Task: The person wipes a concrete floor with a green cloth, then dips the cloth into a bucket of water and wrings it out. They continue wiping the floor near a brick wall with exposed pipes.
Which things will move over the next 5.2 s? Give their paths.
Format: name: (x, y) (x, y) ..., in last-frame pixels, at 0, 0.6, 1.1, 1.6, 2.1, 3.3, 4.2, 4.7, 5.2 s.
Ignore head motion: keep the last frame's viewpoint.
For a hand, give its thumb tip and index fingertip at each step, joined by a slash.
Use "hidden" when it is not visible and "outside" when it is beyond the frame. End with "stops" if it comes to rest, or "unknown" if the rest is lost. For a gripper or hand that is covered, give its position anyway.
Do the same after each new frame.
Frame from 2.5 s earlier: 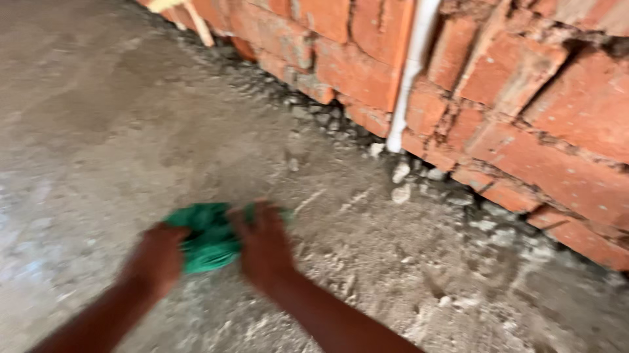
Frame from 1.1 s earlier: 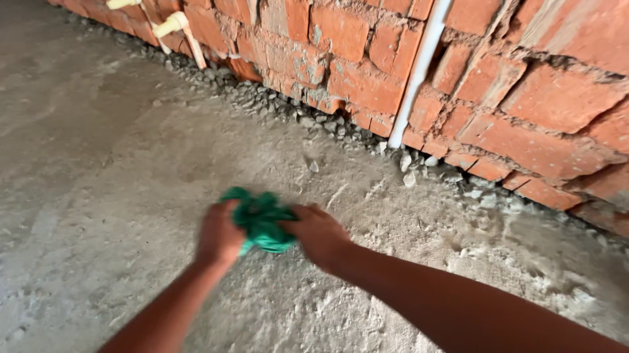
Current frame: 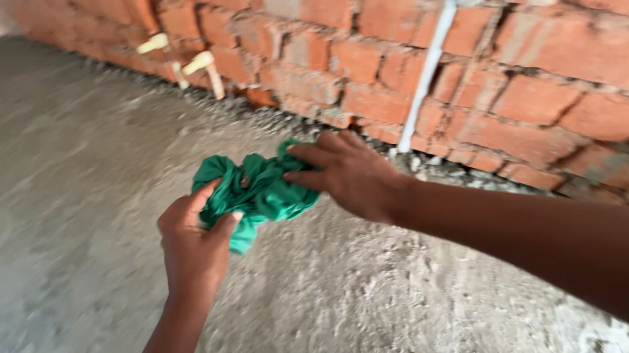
green cloth: (254, 190) (408, 151) outside outside outside outside outside outside outside
left hand: (235, 219)/(221, 185) (367, 159)/(369, 131) outside outside outside outside outside outside outside
right hand: (330, 187)/(289, 177) (477, 168)/(463, 135) outside outside outside outside outside outside outside

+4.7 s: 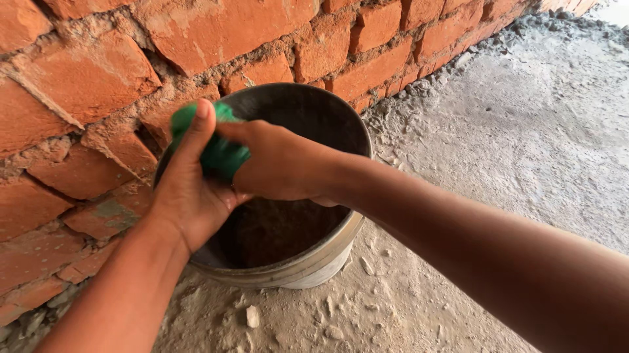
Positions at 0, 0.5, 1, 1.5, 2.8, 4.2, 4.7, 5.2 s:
green cloth: (216, 142) (207, 145) (222, 146) (215, 154) (6, 164) (47, 173) (159, 198) (158, 180)
left hand: (196, 111)/(223, 117) (225, 134)/(214, 129) (221, 126)/(226, 134) (222, 137)/(219, 149) (10, 141)/(75, 157) (95, 145)/(94, 141) (207, 186)/(207, 162) (199, 159)/(204, 118)
right hand: (240, 180)/(216, 127) (226, 216)/(212, 94) (233, 202)/(253, 153) (229, 200)/(249, 161) (18, 153)/(73, 154) (111, 173)/outside (175, 157)/(127, 106) (240, 151)/(238, 138)

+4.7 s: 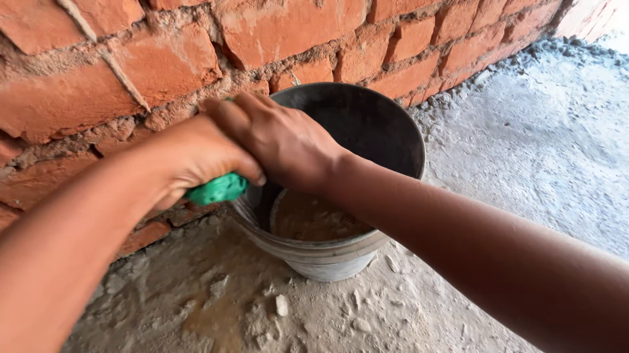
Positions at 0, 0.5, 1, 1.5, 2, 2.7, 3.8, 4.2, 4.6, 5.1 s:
green cloth: (218, 184) (221, 167) (224, 149) hidden hidden (123, 208) outside outside hidden hidden
left hand: (262, 177)/(260, 157) (254, 152)/(264, 116) (263, 141)/(252, 142) (234, 158)/(229, 153) (205, 129)/(202, 111) (149, 248)/(105, 199) outside outside unknown
right hand: (237, 148)/(206, 97) (290, 150)/(290, 138) (238, 131)/(194, 87) (240, 143)/(223, 112) (227, 130)/(225, 119) (150, 250)/(120, 192) outside unknown

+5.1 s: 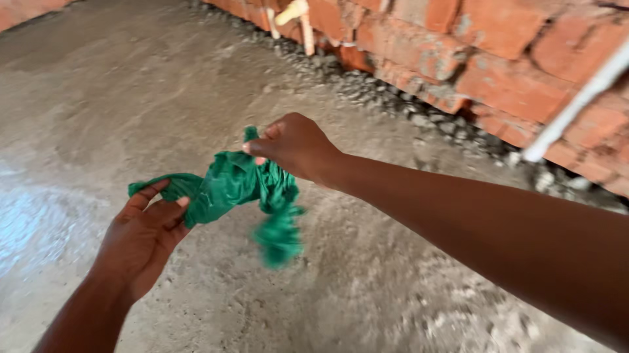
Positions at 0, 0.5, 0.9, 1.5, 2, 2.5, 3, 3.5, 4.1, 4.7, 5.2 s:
green cloth: (236, 188) (202, 172) (182, 140) (220, 164) (204, 135) (173, 95) (175, 94) (187, 13) outside (245, 53) (245, 54)
left hand: (177, 201)/(171, 183) (209, 202)/(168, 166) (169, 151)/(165, 137) (143, 161)/(137, 137) (151, 176)/(148, 127) (141, 79)/(153, 83) (164, 53)/(172, 63) (136, 27)/(120, 10) (153, 44)/(166, 31) (190, 54)/(191, 66) (217, 54)/(212, 47)
right hand: (248, 145)/(273, 163) (168, 114)/(198, 130) (207, 104)/(195, 96) (256, 142)/(256, 134) (196, 88)/(189, 81) (172, 44)/(169, 37) (177, 106)/(182, 31) (227, 4)/outside outside (266, 48)/(257, 40) (275, 41)/(266, 21)

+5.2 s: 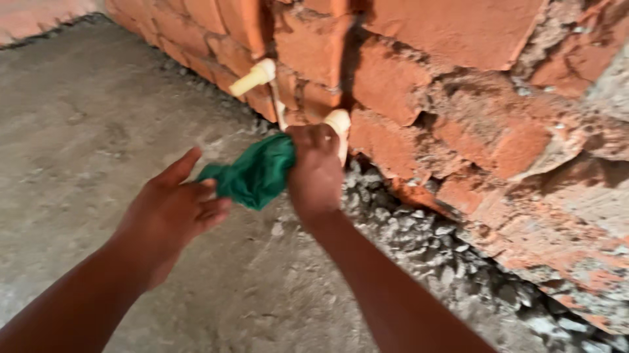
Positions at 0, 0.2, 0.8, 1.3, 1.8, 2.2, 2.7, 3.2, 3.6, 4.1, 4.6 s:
green cloth: (255, 173) (277, 159) (293, 134) (308, 162) (313, 140) (309, 174) (317, 143) (324, 131) (301, 152) (306, 125) (322, 119)
left hand: (212, 181)/(202, 157) (254, 188)/(254, 135) (269, 153)/(282, 113) (284, 166)/(286, 166) (286, 175)/(286, 172) (300, 159)/(306, 164) (309, 127)/(323, 109) (300, 142)/(301, 141) (289, 144)/(290, 145) (292, 131)/(296, 106) (325, 102)/(322, 111)
right hand: (301, 152)/(289, 126) (300, 175)/(291, 137) (306, 166)/(304, 118) (313, 169)/(308, 140) (301, 166)/(302, 153) (319, 132)/(321, 129) (331, 141)/(324, 116) (303, 131)/(307, 122) (309, 127)/(323, 120) (310, 123)/(328, 113) (332, 105)/(346, 97)

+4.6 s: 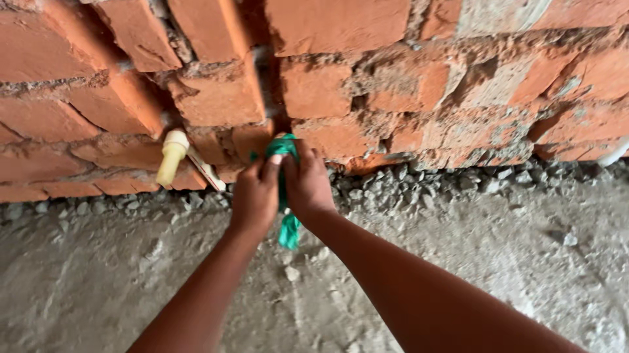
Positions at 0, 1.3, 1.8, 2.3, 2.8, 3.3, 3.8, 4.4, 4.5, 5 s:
green cloth: (283, 172) (299, 176) (308, 172) (301, 193) (287, 159) (300, 155) (290, 157) (312, 160) (309, 153) (295, 158)
left hand: (277, 156)/(275, 164) (309, 144)/(284, 157) (287, 162)/(315, 169) (294, 148)/(294, 182) (288, 168)/(303, 188) (317, 132)/(292, 160) (273, 139)/(302, 167) (328, 147)/(284, 132) (307, 137)/(286, 140) (304, 137)/(283, 141)
right hand: (285, 155)/(291, 140) (307, 154)/(322, 156) (286, 166)/(304, 149) (305, 145)/(312, 159) (274, 157)/(308, 159) (306, 166)/(321, 171) (282, 151)/(310, 160) (326, 173)/(351, 167) (320, 158)/(348, 120) (309, 150)/(322, 140)

